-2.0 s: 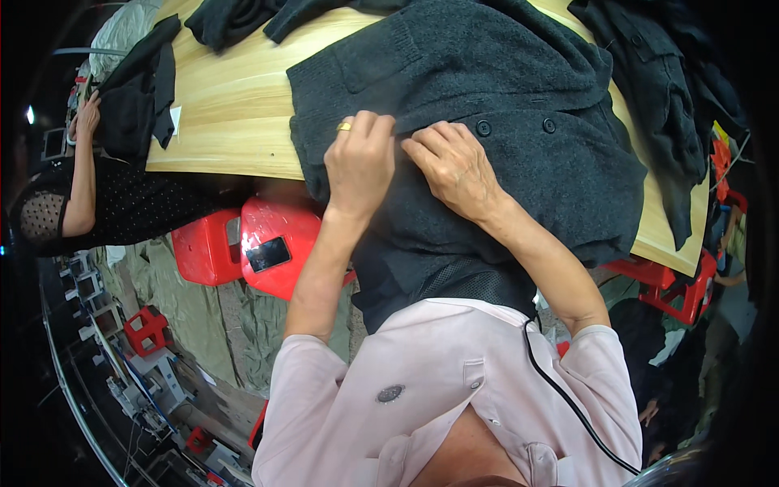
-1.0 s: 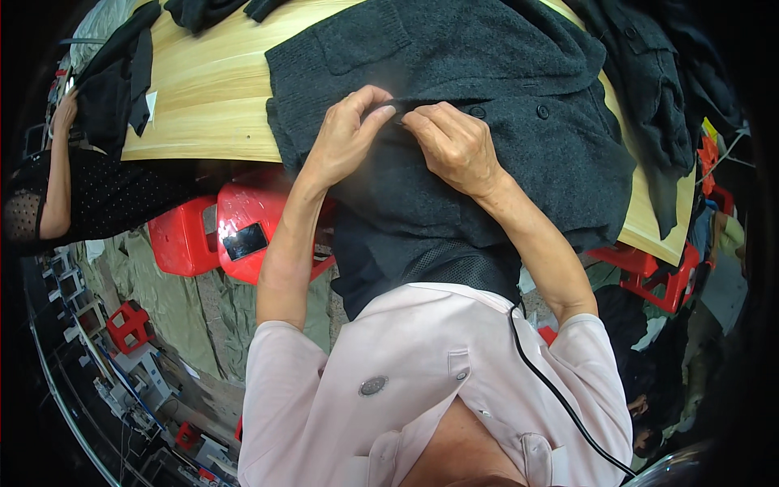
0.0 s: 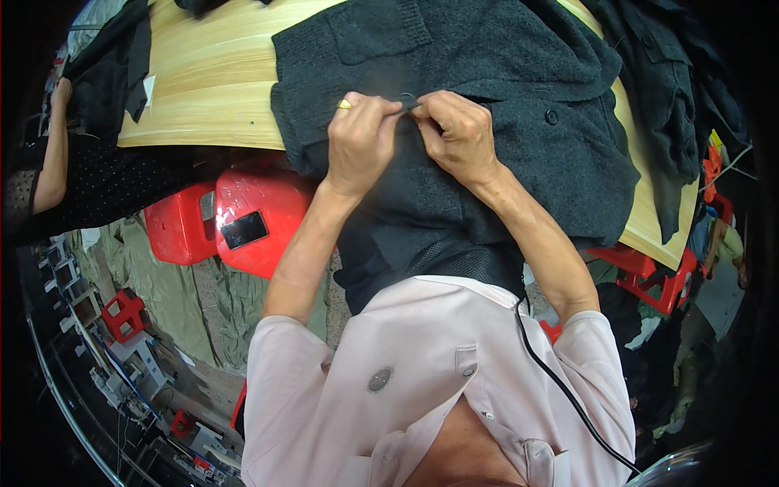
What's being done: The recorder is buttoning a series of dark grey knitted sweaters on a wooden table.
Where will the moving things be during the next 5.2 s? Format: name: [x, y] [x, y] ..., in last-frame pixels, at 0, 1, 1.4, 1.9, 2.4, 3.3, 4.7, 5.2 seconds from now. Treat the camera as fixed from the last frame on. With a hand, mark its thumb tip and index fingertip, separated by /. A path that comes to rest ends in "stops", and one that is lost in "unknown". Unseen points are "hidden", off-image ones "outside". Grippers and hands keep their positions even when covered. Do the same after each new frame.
dark grey knitted cardigan: [456, 112] [459, 108] [468, 111] [484, 104] [480, 108] [466, 109] [492, 122] [493, 118]
left hand: [395, 111]/[393, 110] [377, 135]/[381, 123] [393, 120]/[392, 106] [451, 105]/[459, 97] [446, 117]/[447, 106] [444, 126]/[447, 120] [506, 115]/[515, 109] [508, 117]/[508, 112]
right hand: [420, 113]/[426, 116] [470, 132]/[473, 121] [474, 128]/[479, 112] [473, 135]/[470, 124] [472, 137]/[475, 127] [468, 128]/[476, 127] [522, 142]/[525, 135] [527, 137]/[533, 133]

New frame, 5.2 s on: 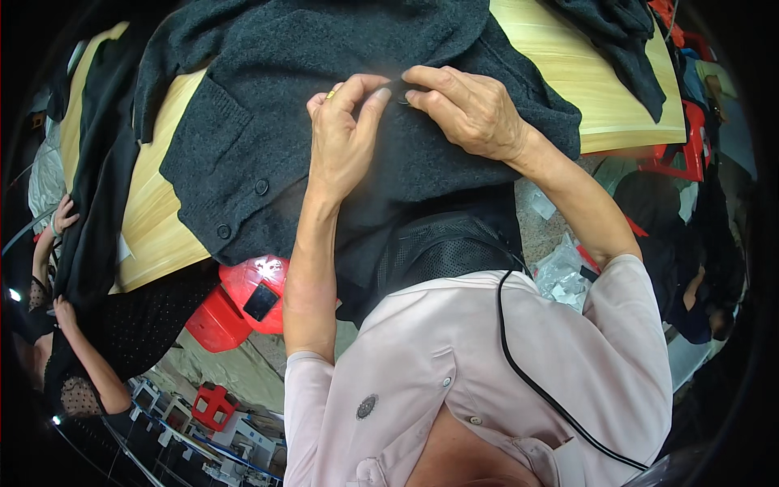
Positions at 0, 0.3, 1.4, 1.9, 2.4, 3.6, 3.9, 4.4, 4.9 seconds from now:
dark grey knitted cardigan: [371, 110] [364, 108] [357, 105] [355, 97] [359, 106] [355, 115] [339, 109] stops
left hand: [386, 97]/[387, 90] [404, 105]/[396, 95] [399, 94]/[397, 96] [397, 130]/[397, 89] [405, 106]/[404, 93] [386, 110]/[384, 91] [398, 116]/[397, 95] [338, 214]/[338, 189] [333, 254]/[336, 232]
right hand: [417, 103]/[420, 97] [421, 104]/[424, 97] [421, 84]/[414, 80] [447, 90]/[441, 78] [437, 91]/[439, 87] [418, 112]/[421, 103] [418, 110]/[398, 88] [384, 201]/[337, 195] [375, 243]/[335, 247]

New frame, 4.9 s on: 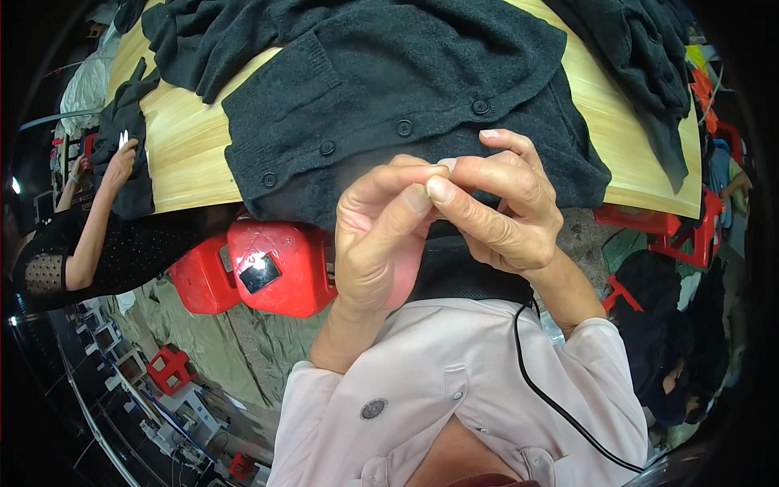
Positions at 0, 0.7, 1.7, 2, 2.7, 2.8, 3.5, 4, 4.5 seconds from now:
dark grey knitted cardigan: [411, 107] [400, 118] [110, 182] [161, 112] [179, 107] [181, 106] [162, 117] stops
dark grey knitted cardigan: [213, 34] [213, 34] [213, 34] [213, 34] outside outside [417, 21] [472, 87] [492, 306]
left hand: [410, 200]/[427, 176] [291, 146]/[255, 134] [180, 341]/[168, 324] [162, 208]/[139, 223] [216, 133]/[199, 136] [212, 134]/[196, 136] [319, 70]/[388, 57] [380, 81]/[415, 60] [372, 126]/[389, 99]
right hand: [436, 213]/[418, 191] [516, 94]/[559, 50] unknown

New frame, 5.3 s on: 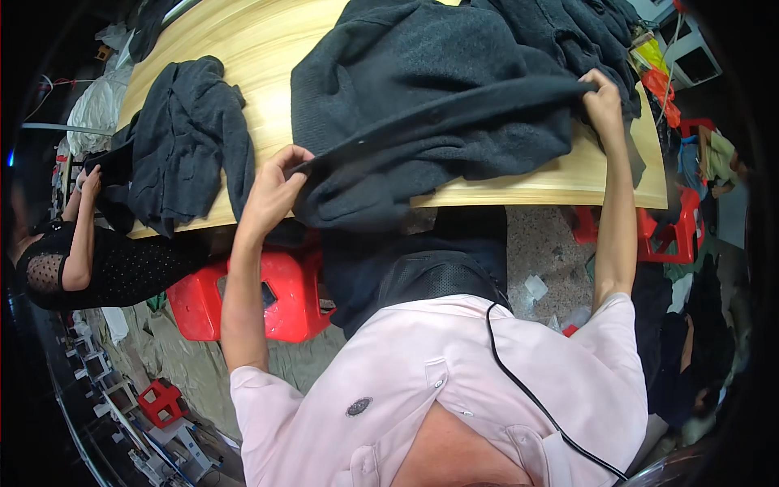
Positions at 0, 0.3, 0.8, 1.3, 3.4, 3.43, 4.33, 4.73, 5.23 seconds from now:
dark grey knitted cardigan: [426, 110] [433, 109] [417, 105] [318, 2] [370, 125] [377, 129] [386, 124] [387, 128] [382, 129]
left hand: [293, 179]/[302, 167] [334, 139]/[331, 120] [324, 123]/[313, 122] [140, 137]/[137, 144] [312, 104]/[306, 74] [316, 96]/[312, 59] [298, 138]/[282, 120] [295, 123]/[306, 99] [292, 140]/[285, 131]
right hand: [582, 86]/[575, 75] [523, 132]/[518, 87] [568, 90]/[568, 83] unknown

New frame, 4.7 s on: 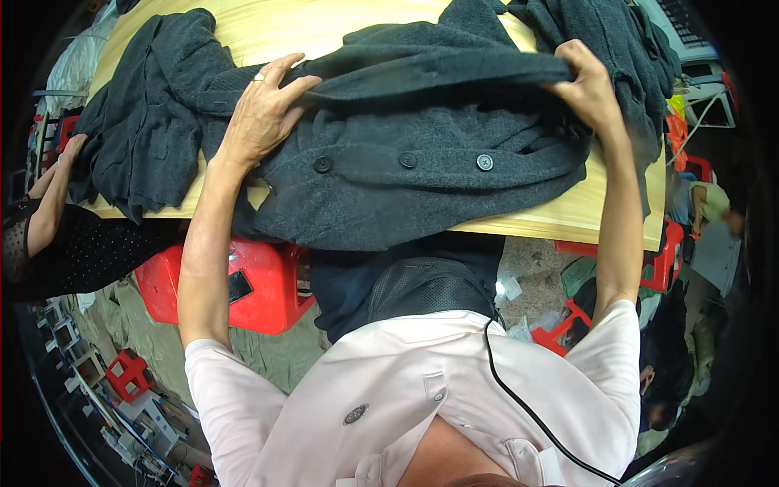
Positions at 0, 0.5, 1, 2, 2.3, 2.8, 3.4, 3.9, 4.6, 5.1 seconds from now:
dark grey knitted cardigan: [414, 131] [404, 128] [397, 140] [394, 159] [394, 158] [393, 158] stops
left hand: [297, 102]/[316, 75] [292, 125]/[285, 113] [289, 157]/[295, 141] [312, 191]/[311, 184] [312, 191]/[311, 183] [310, 189]/[313, 180] [316, 200]/[316, 186] [309, 198]/[313, 187] [308, 196]/[309, 185] [307, 190]/[304, 175]
right hand: [546, 73]/[552, 60] [552, 28]/[544, 7] [456, 208]/[438, 175] [334, 210]/[324, 208] [328, 202]/[318, 200] [328, 199]/[326, 198] [327, 202]/[326, 198] [331, 201]/[326, 199] [323, 198]/[328, 200] [323, 182]/[315, 167]

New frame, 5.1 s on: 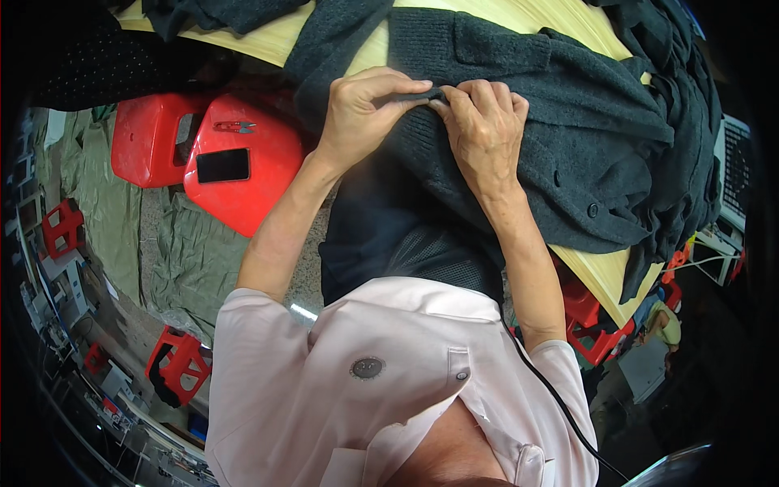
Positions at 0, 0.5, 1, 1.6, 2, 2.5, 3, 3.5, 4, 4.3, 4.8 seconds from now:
dark grey knitted cardigan: [521, 128] [518, 129] [513, 127] [532, 126] [531, 126] [527, 126] [525, 129] [523, 128] [538, 138] [546, 141] [547, 149]
left hand: [415, 101]/[428, 86] [411, 96]/[424, 84] [372, 111]/[380, 112] [472, 105]/[485, 85] [475, 99]/[483, 91] [482, 110]/[485, 100] [476, 124]/[489, 111] [467, 110]/[481, 107] [470, 126]/[489, 112] [524, 129]/[533, 129] [525, 138]/[531, 129]
right hand: [436, 105]/[444, 86] [435, 101]/[441, 100] [482, 141]/[493, 125] [486, 141]/[484, 117] [487, 143]/[487, 125] [495, 129]/[496, 121] [496, 128]/[505, 134] [485, 130]/[489, 133] [524, 169]/[534, 158] [529, 163]/[532, 150] [538, 161]/[545, 162]

